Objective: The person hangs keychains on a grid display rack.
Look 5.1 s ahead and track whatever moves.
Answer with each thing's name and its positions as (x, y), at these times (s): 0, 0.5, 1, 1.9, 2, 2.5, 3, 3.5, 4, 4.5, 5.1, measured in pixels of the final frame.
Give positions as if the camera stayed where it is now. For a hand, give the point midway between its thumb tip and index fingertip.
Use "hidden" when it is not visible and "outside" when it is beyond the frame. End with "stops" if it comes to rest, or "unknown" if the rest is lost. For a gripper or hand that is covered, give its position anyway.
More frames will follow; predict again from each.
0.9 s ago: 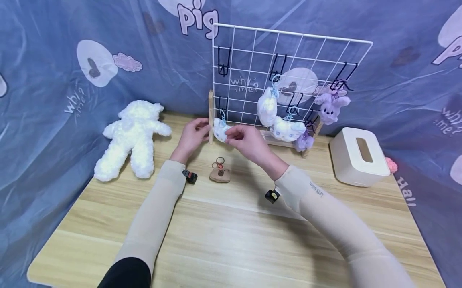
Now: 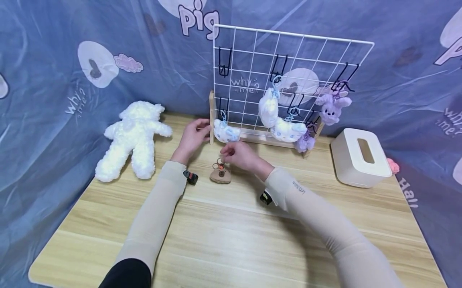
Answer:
brown capybara keychain: (220, 175) (220, 175) (220, 176) (220, 175) (220, 175) (221, 175) (220, 173) (218, 159) (221, 153) (223, 140) (228, 121)
right hand: (225, 158) (223, 162) (224, 163) (225, 163) (225, 163) (223, 160) (223, 154) (225, 146) (227, 135) (228, 122) (233, 97)

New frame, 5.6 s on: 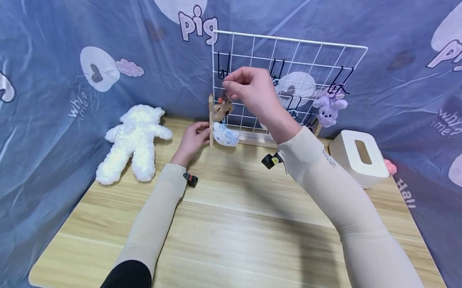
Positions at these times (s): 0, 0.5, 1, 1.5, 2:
brown capybara keychain: (222, 110) (220, 104) (222, 103) stops
right hand: (228, 82) (226, 73) (227, 74) (228, 72) (230, 70)

